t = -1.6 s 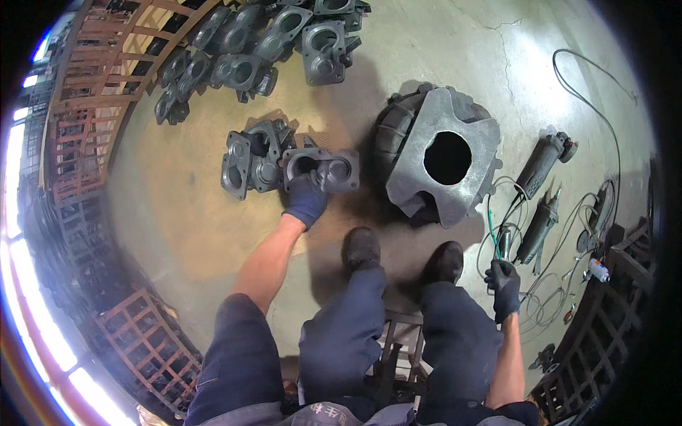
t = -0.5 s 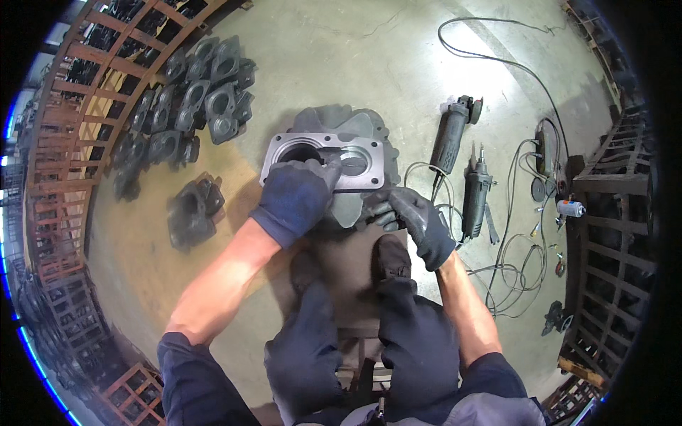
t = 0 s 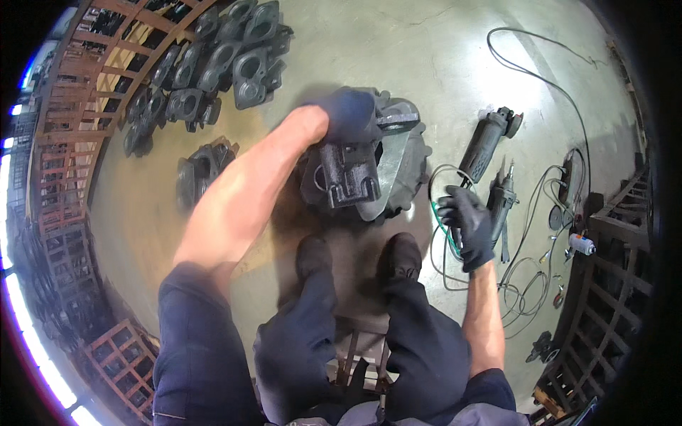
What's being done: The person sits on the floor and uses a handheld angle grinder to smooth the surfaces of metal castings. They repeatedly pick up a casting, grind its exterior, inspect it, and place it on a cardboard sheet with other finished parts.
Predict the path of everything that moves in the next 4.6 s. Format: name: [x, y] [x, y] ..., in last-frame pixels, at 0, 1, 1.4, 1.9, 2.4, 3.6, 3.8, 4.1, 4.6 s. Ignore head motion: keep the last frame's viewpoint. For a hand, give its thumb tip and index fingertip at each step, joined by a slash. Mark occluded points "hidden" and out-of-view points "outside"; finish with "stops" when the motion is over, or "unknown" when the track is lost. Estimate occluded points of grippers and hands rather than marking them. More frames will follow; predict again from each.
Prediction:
dark flanged metal casting: [350, 162] [366, 176] [359, 174] [350, 158] [354, 127] [351, 147] stops
angle grinder with red wire brush: [486, 144] [486, 144] [486, 144] [486, 144] [486, 144] [532, 127] [527, 126] [516, 137] [499, 144]
left hand: [376, 140]/[360, 129] [360, 142]/[351, 128] [344, 120]/[359, 115] [332, 132]/[343, 117] [357, 113]/[361, 103] [536, 262]/[520, 227] [547, 263]/[537, 217] [540, 253]/[528, 208] [531, 239]/[520, 203]
right hand: [456, 192]/[447, 190] [390, 209]/[399, 173] [399, 175]/[382, 184] [388, 179]/[389, 179] [485, 155]/[498, 162] [540, 178]/[533, 160] [532, 189]/[523, 163] [498, 174]/[509, 144] [474, 191]/[499, 142]

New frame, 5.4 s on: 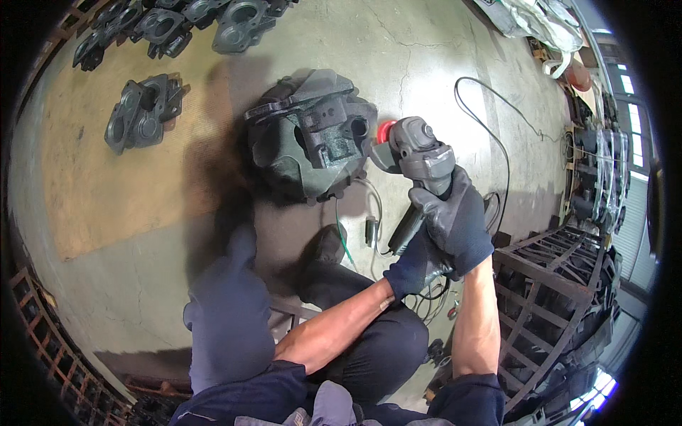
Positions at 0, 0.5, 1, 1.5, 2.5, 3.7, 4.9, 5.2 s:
angle grinder with red wire brush: [426, 166] [409, 165] [407, 162] [405, 158] [399, 161] [410, 155] [402, 158] [415, 163]
left hand: [455, 249]/[455, 219] [439, 239]/[450, 219] [450, 243]/[452, 219] [450, 247]/[451, 219] [451, 254]/[452, 222] [453, 245]/[456, 220] [454, 251]/[452, 219] [458, 249]/[459, 222]

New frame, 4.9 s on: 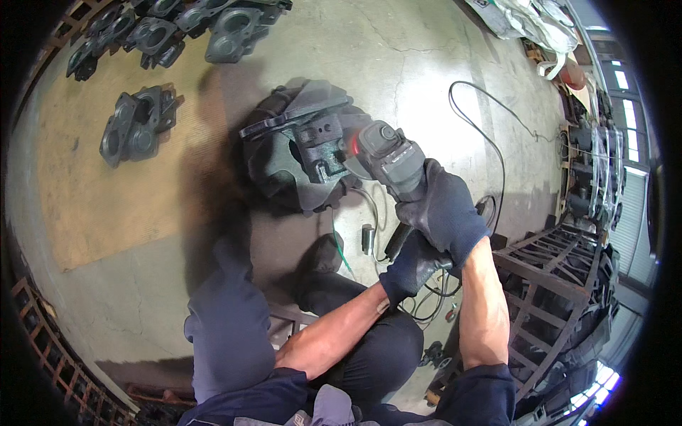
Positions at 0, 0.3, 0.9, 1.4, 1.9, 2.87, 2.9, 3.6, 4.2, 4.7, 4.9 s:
angle grinder with red wire brush: [399, 168] [412, 173] [422, 174] [423, 181] [422, 185] [415, 177] [417, 178] [388, 168] [395, 175] stops
straight die grinder: [397, 239] [397, 239] [397, 239] [397, 239] [397, 239] [397, 239] [397, 239] [434, 220] [435, 237] [475, 256] [441, 241]
left hand: [451, 260]/[449, 228] [455, 258]/[456, 231] [455, 265]/[457, 241] [447, 265]/[451, 235] [447, 270]/[450, 247] [385, 224]/[378, 208] [384, 222]/[376, 206] [374, 202]/[362, 178] [408, 261]/[398, 250] [457, 330]/[437, 320] [431, 304]/[415, 310]
right hand: [407, 205]/[424, 177] [416, 207]/[433, 185] [420, 209]/[437, 190] [418, 215]/[435, 196] [419, 217]/[436, 198] [396, 191]/[399, 185] [393, 193]/[399, 185] [406, 216]/[426, 219] [422, 242]/[414, 240] [484, 236]/[428, 246] [453, 207]/[402, 206]

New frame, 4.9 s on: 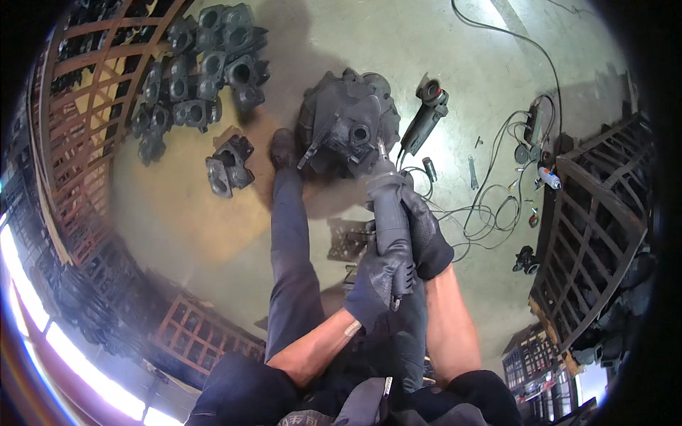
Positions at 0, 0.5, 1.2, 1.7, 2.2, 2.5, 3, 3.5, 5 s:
straight die grinder: [391, 218] [368, 194] [371, 178] [376, 171] [381, 172] [379, 167] [374, 161] [378, 167] [457, 157]
left hand: [400, 249]/[402, 249] [374, 225]/[384, 232] [382, 197]/[392, 206] [387, 186]/[397, 194] [389, 176]/[398, 182] [389, 173]/[402, 179] [387, 167]/[402, 175] [386, 177]/[399, 188] [324, 111]/[324, 111]
right hand: [409, 188]/[380, 192] [382, 168]/[361, 174] [384, 152]/[370, 161] [384, 147]/[372, 157] [392, 153]/[378, 152] [391, 144]/[376, 150] [390, 141]/[377, 145] [391, 146]/[376, 154] [455, 153]/[461, 153]

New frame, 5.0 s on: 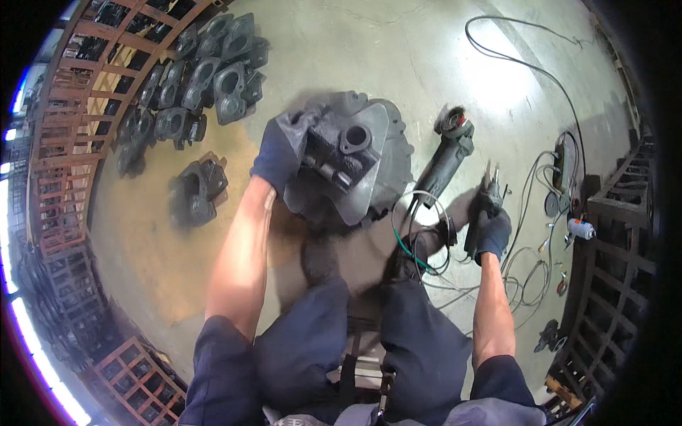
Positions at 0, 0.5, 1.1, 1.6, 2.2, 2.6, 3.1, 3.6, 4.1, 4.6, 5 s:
dark flanged metal casting: [336, 149] [336, 151] [349, 151] [351, 150] [350, 153] [348, 154] [347, 154] [351, 154] [337, 154] [332, 193] hidden
small black cylindrical tool: [449, 230] [441, 227] [438, 234] [478, 241] [363, 137] [340, 141] [334, 141] [355, 115] [450, 225] [470, 176] hidden
left hand: [315, 116]/[316, 120] [317, 119]/[321, 119] [332, 111]/[330, 121] [330, 106]/[335, 104] [331, 106]/[336, 109] [336, 109]/[340, 117] [334, 105]/[340, 108] [335, 107]/[336, 111] [340, 128]/[349, 120] [378, 256]/[367, 221] unknown
right hand: [481, 209]/[488, 210] [443, 224]/[444, 223] [437, 228]/[442, 224] [491, 232]/[492, 229] [393, 136]/[401, 109] [374, 136]/[374, 111] [367, 139]/[355, 108] [366, 118]/[372, 88] [463, 215]/[462, 218] [413, 247]/[412, 229] unknown

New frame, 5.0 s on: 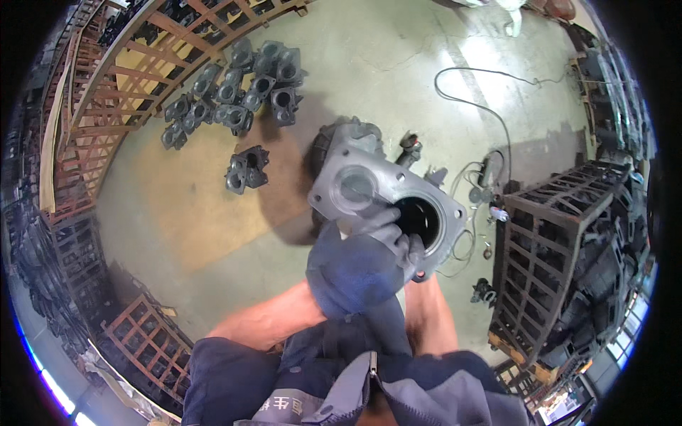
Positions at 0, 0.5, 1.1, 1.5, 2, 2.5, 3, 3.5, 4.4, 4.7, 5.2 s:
dark flanged metal casting: [388, 204] [335, 202] [158, 302] [119, 370] [150, 403] [159, 410] outside outside [275, 355] [299, 314] [341, 241]
left hand: [401, 258]/[407, 239] [192, 341]/[176, 322] [147, 376]/[136, 364] [124, 388]/[120, 383] [159, 396]/[154, 393] [152, 389]/[153, 395] [189, 421]/[190, 421] outside [274, 333]/[283, 332] [310, 263]/[311, 270] [355, 219]/[358, 216]
right hand: [378, 209]/[382, 193] [345, 217]/[342, 190] [160, 301]/[151, 284] [123, 363]/[117, 356] [128, 408]/[130, 405] [146, 420]/[149, 416] outside outside [279, 372]/[290, 366] [303, 339]/[314, 322] [351, 264]/[359, 247]

